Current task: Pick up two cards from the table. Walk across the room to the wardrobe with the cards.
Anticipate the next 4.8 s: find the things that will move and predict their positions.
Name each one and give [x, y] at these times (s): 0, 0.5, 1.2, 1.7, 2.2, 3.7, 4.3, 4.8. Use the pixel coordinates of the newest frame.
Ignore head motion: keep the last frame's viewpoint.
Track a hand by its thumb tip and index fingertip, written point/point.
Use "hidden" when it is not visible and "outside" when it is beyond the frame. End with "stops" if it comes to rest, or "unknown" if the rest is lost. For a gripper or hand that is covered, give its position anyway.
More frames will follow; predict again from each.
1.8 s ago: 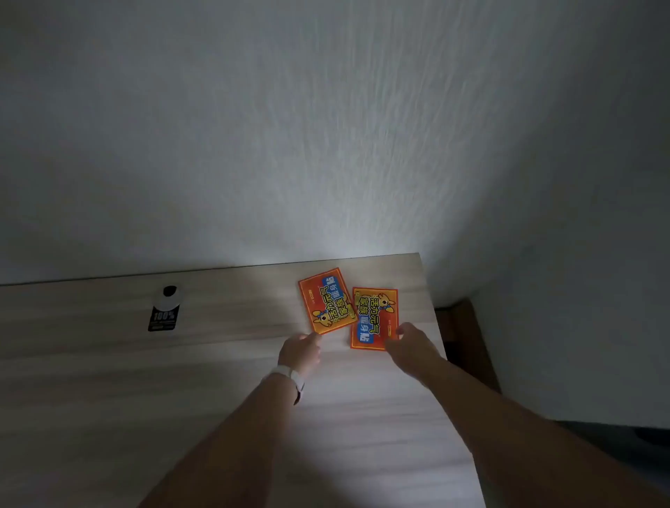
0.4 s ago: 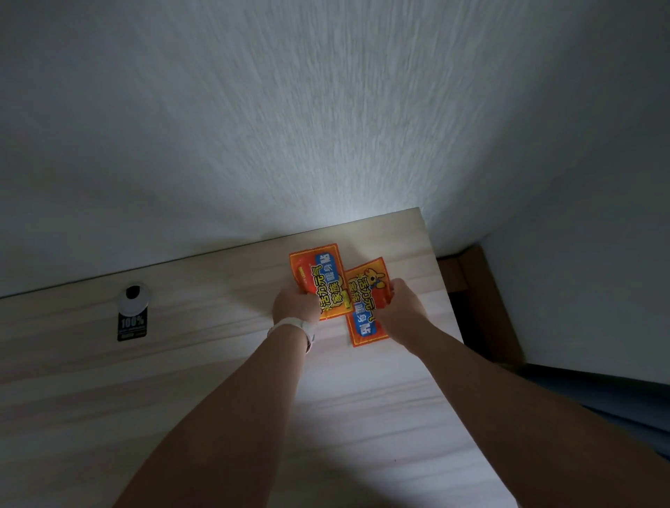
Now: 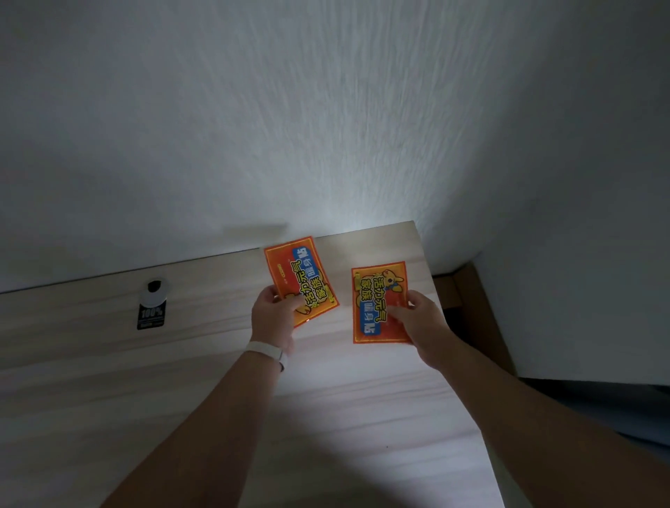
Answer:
orange heat patch packet: [300, 281] [256, 363] outside outside hidden hidden hidden hidden
orange heat patch packet: [381, 303] [365, 345] [287, 446] outside outside hidden hidden hidden
left hand: [305, 300]/[297, 287] [256, 373]/[256, 349] outside outside unknown
right hand: [386, 306]/[387, 297] [380, 346]/[376, 333] [299, 456]/[293, 439] outside outside unknown

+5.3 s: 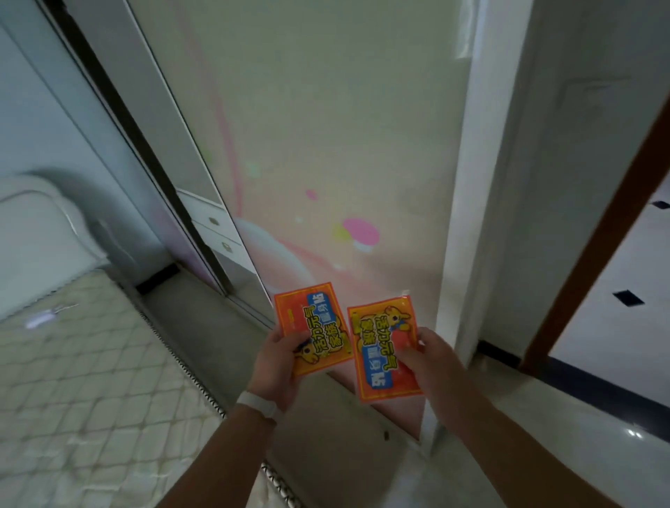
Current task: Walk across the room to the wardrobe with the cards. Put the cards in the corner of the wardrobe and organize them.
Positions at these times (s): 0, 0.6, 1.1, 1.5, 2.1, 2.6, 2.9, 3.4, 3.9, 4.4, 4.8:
orange heat patch packet: [313, 328] [245, 314] [171, 256] [123, 242] [116, 207] [133, 196] [149, 183] [190, 172] [199, 168] [210, 161] [221, 158]
orange heat patch packet: [386, 349] [320, 290] [227, 228] [187, 204] [167, 189] [170, 183] [178, 169] [203, 162] [205, 156] [214, 153] [228, 150]
left hand: [311, 336]/[313, 320] [243, 318]/[242, 304] [168, 258]/[167, 249] [119, 243]/[117, 233] [113, 207]/[112, 200] [129, 196]/[129, 190] [143, 182]/[146, 177] [184, 171]/[190, 168] [193, 162]/[200, 164] [204, 157]/[210, 158] [216, 154]/[220, 154]
right hand: [391, 336]/[390, 340] [327, 288]/[323, 283] [231, 224]/[229, 223] [191, 206]/[187, 201] [170, 187]/[169, 186] [174, 181]/[172, 180] [180, 166]/[180, 166] [205, 162]/[204, 159] [208, 156]/[208, 154] [216, 154]/[215, 150] [228, 150]/[230, 148]

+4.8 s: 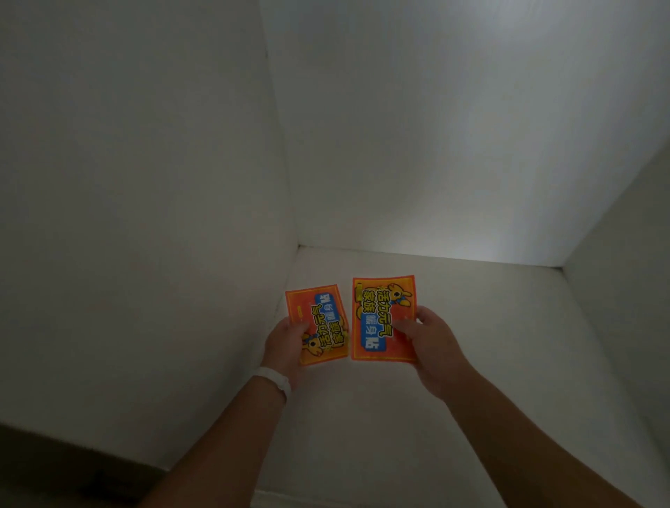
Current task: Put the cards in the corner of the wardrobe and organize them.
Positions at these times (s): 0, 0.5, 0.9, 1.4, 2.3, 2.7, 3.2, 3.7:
orange heat patch packet: [318, 325] [332, 281] [335, 272] [327, 275] hidden hidden hidden hidden
orange heat patch packet: [384, 319] [389, 283] [384, 275] [351, 263] [342, 269] stops
left hand: [310, 325]/[316, 318] [325, 280]/[329, 283] [331, 269]/[334, 271] [312, 270]/[317, 270] [331, 297]/[333, 273] [330, 294]/[328, 279] [337, 290]/[333, 276] [340, 277]/[339, 254]
right hand: [390, 320]/[387, 312] [395, 283]/[393, 278] [389, 274]/[387, 270] [355, 262]/[356, 260] [348, 297]/[356, 277] [351, 290]/[356, 279] [346, 285]/[358, 274] [345, 275]/[355, 267]

